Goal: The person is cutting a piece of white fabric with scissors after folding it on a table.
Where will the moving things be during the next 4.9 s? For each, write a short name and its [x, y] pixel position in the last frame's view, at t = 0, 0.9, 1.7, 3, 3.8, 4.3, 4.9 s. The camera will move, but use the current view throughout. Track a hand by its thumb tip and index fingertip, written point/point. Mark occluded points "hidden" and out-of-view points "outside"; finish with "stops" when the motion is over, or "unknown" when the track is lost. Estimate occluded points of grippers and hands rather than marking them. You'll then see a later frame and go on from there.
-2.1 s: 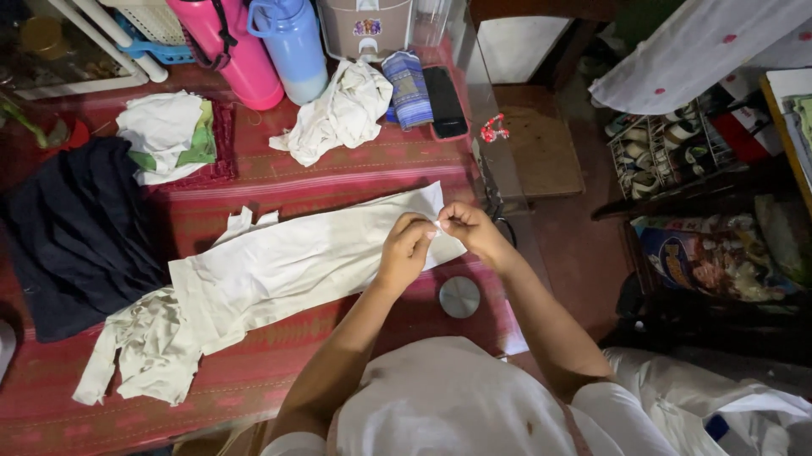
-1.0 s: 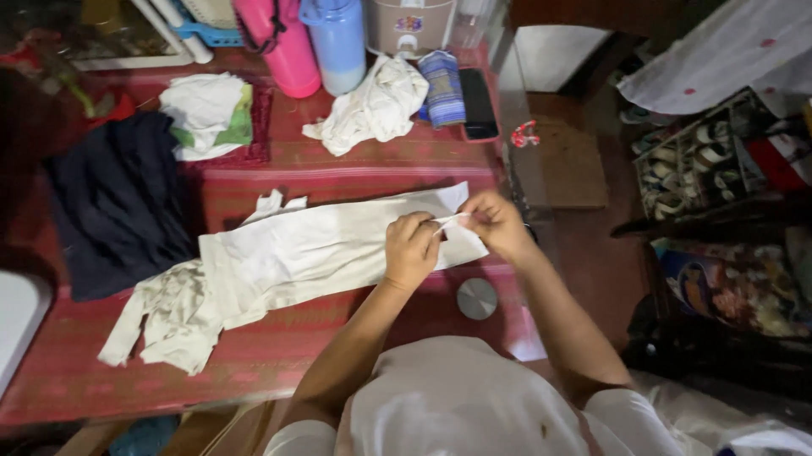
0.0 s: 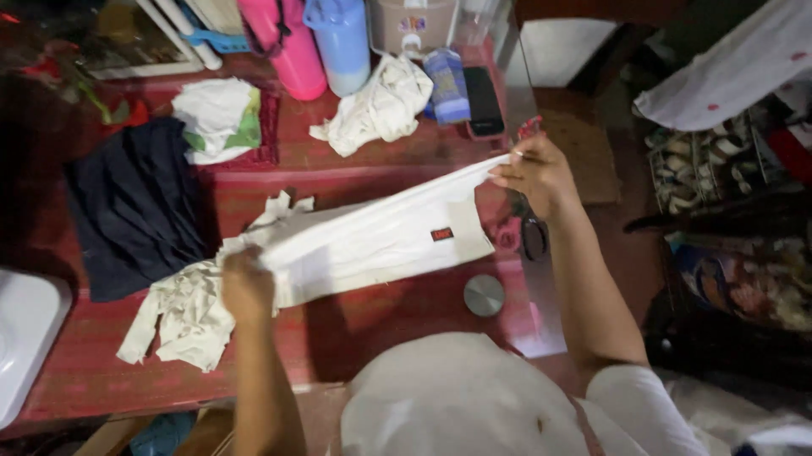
long plain white fabric piece: [378, 218] [364, 243] [371, 244] [375, 281] [370, 277] stops
left hand: [252, 271]/[256, 252] [258, 295]/[261, 284] [306, 291]/[301, 291] [436, 308]/[435, 276] [472, 239]/[473, 241] [472, 233]/[477, 233] [486, 245]/[488, 225]
right hand: [511, 154]/[515, 149] [481, 247]/[485, 248] [466, 239]/[464, 232] [472, 252]/[476, 253] [437, 299]/[442, 276] [439, 300]/[441, 270] [474, 263]/[491, 243]

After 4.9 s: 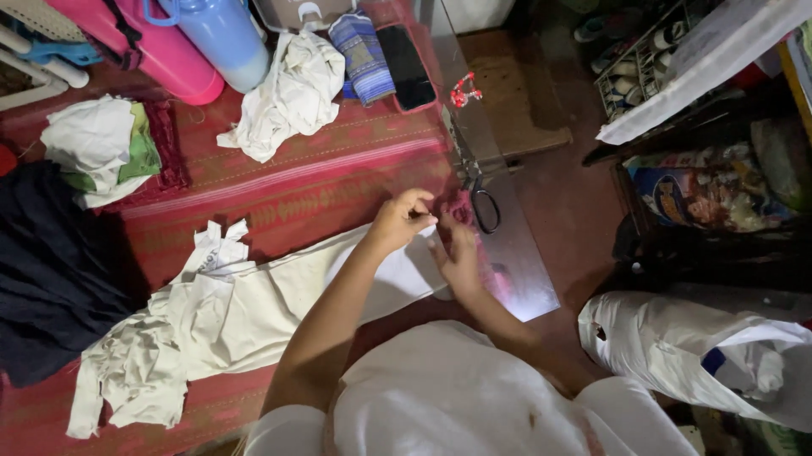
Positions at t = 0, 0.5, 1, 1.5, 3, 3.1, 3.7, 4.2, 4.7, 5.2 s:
long plain white fabric piece: [315, 285] [309, 284] [308, 287] [314, 282] [314, 279] [314, 280] [333, 274] [294, 272] [263, 234] [389, 175]
left hand: [435, 220]/[433, 198] [384, 242]/[390, 232] [390, 241]/[393, 234] [404, 217]/[408, 217] [412, 217]/[414, 204] [413, 217]/[414, 203] [317, 266]/[315, 260] [293, 261]/[266, 247] [290, 270]/[222, 230] [340, 242]/[328, 235]
right hand: [427, 242]/[439, 218] [439, 238]/[436, 232] [437, 236]/[437, 231] [430, 223]/[428, 202] [417, 222]/[419, 214] [412, 223]/[416, 214] [430, 226]/[429, 219] [252, 232]/[246, 217] outside [362, 163]/[330, 52]

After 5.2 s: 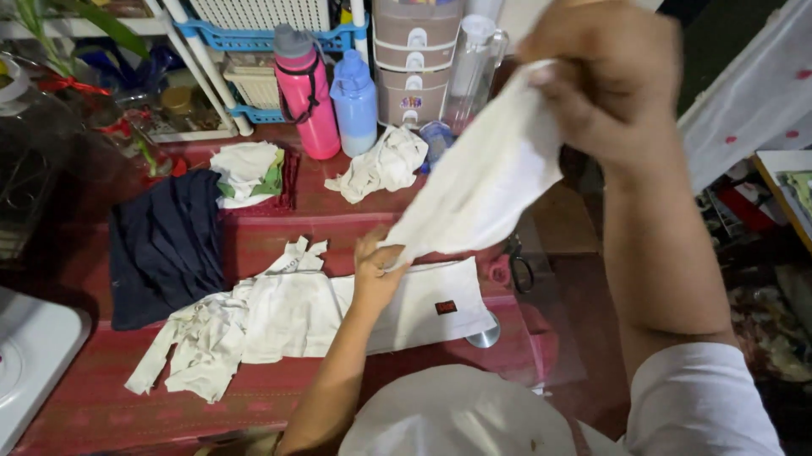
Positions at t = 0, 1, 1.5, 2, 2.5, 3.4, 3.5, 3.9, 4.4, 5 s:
long plain white fabric piece: [482, 177] [379, 312] [382, 307] [385, 305] [378, 308] stops
left hand: [410, 260]/[404, 251] [281, 300]/[284, 296] [281, 292]/[287, 283] [405, 330]/[404, 298] [416, 353]/[415, 333] [406, 331]/[407, 335] [408, 333]/[407, 337] [414, 340]/[408, 344] [444, 311]/[453, 299] [466, 273]/[465, 270]
right hand: [538, 71]/[524, 57] [474, 260]/[477, 263] [470, 291]/[473, 266] [488, 319]/[486, 299] [480, 315]/[478, 308] [472, 306]/[471, 299] [470, 305]/[471, 299] [478, 309]/[466, 289] [482, 317]/[482, 306] [485, 333]/[482, 333]

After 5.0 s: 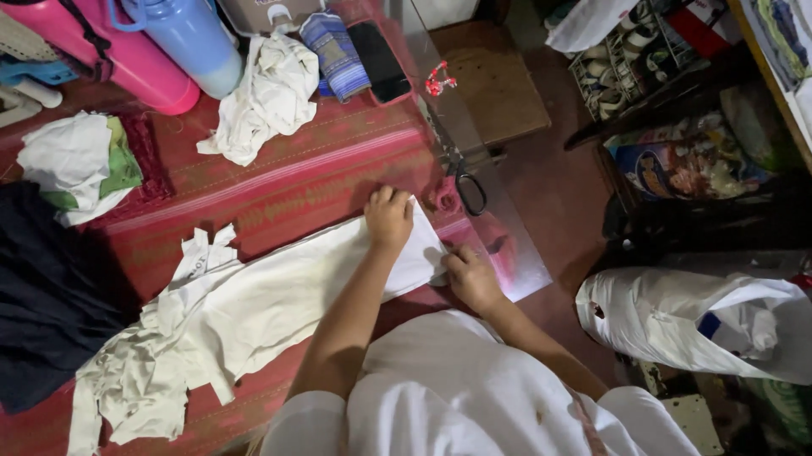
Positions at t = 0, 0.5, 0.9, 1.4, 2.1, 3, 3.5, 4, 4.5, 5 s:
left hand: [410, 203]/[408, 200] [399, 218]/[396, 215] [418, 264]/[409, 222] [353, 270]/[329, 246] [375, 259]/[362, 228] [418, 268]/[396, 220] [413, 261]/[400, 222] [423, 291]/[422, 259] [424, 269]/[419, 244] [347, 229]/[378, 218]
right hand: [446, 263]/[442, 263] [445, 269]/[444, 263] [424, 236]/[433, 213] [376, 256]/[366, 224] [379, 264]/[381, 226] [448, 244]/[456, 241] [435, 240]/[448, 232] [429, 228]/[440, 222] [433, 231]/[439, 224] [413, 235]/[412, 218]

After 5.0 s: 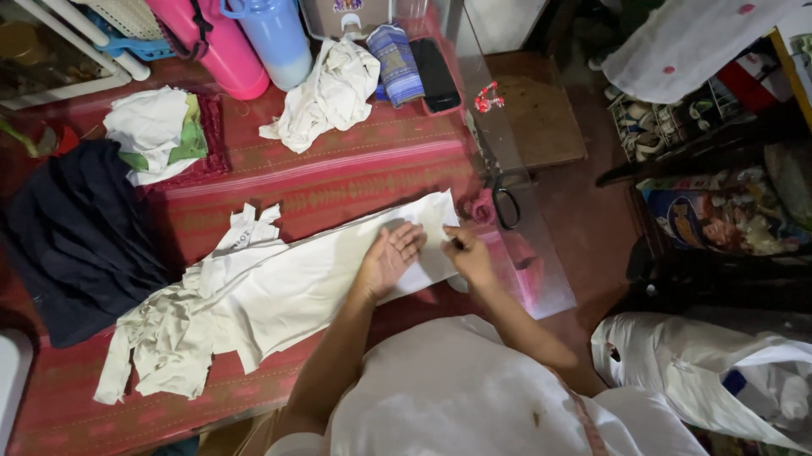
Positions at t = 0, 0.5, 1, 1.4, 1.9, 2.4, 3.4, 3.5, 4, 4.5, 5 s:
long plain white fabric piece: [340, 269] [336, 266] [330, 259] [331, 259] [329, 257] [324, 260] [312, 268] stops
white fabric piece with red label: hidden [427, 231] [422, 245] [426, 240] [423, 234] [420, 230] [391, 227] stops
left hand: [382, 226]/[412, 220] [360, 229]/[370, 229] [344, 235]/[361, 235] [345, 231]/[365, 234] [346, 232]/[368, 238] [338, 224]/[366, 230] [334, 228]/[360, 228] [337, 229]/[356, 222] [334, 241]/[336, 226] [333, 241]/[350, 230] [332, 244]/[353, 239]
right hand: [442, 242]/[443, 225] [440, 254]/[435, 238] [407, 218]/[398, 195] [414, 209]/[408, 204] [414, 194]/[408, 179] [437, 186]/[436, 180] [360, 247]/[354, 211] [365, 247]/[363, 216] [349, 255]/[340, 235] [349, 270]/[339, 239] [354, 266]/[340, 243]

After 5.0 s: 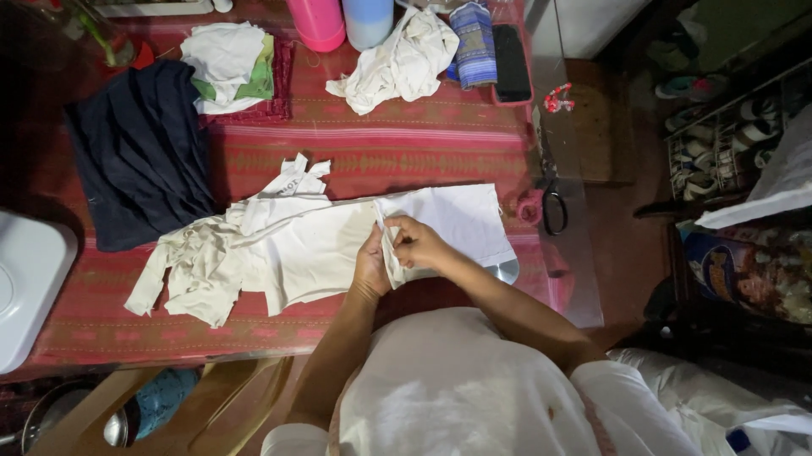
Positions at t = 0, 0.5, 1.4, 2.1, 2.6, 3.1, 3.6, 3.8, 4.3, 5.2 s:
long plain white fabric piece: [355, 244] [354, 244] [355, 243] [361, 239] [364, 241] [360, 243] [349, 244] [339, 238] [352, 241] [379, 243]
small white fabric scrap: hidden hidden hidden hidden [501, 200] [510, 182] [352, 190] [279, 183] hidden hidden
left hand: [377, 224]/[399, 223] [388, 222]/[393, 215] [386, 224]/[375, 209] [377, 249]/[383, 226] [376, 254]/[381, 227] [376, 253]/[379, 227] [380, 247]/[385, 226] [378, 246]/[383, 224] [377, 248]/[381, 225] [411, 257]/[405, 210]
right hand: [394, 250]/[384, 225] [403, 251]/[393, 220] [393, 289]/[382, 279] [479, 251]/[480, 235] [496, 200]/[515, 198] [514, 183]/[520, 182] [361, 187]/[354, 182] [292, 185]/[270, 176] [506, 178]/[505, 172] [473, 221]/[468, 197]

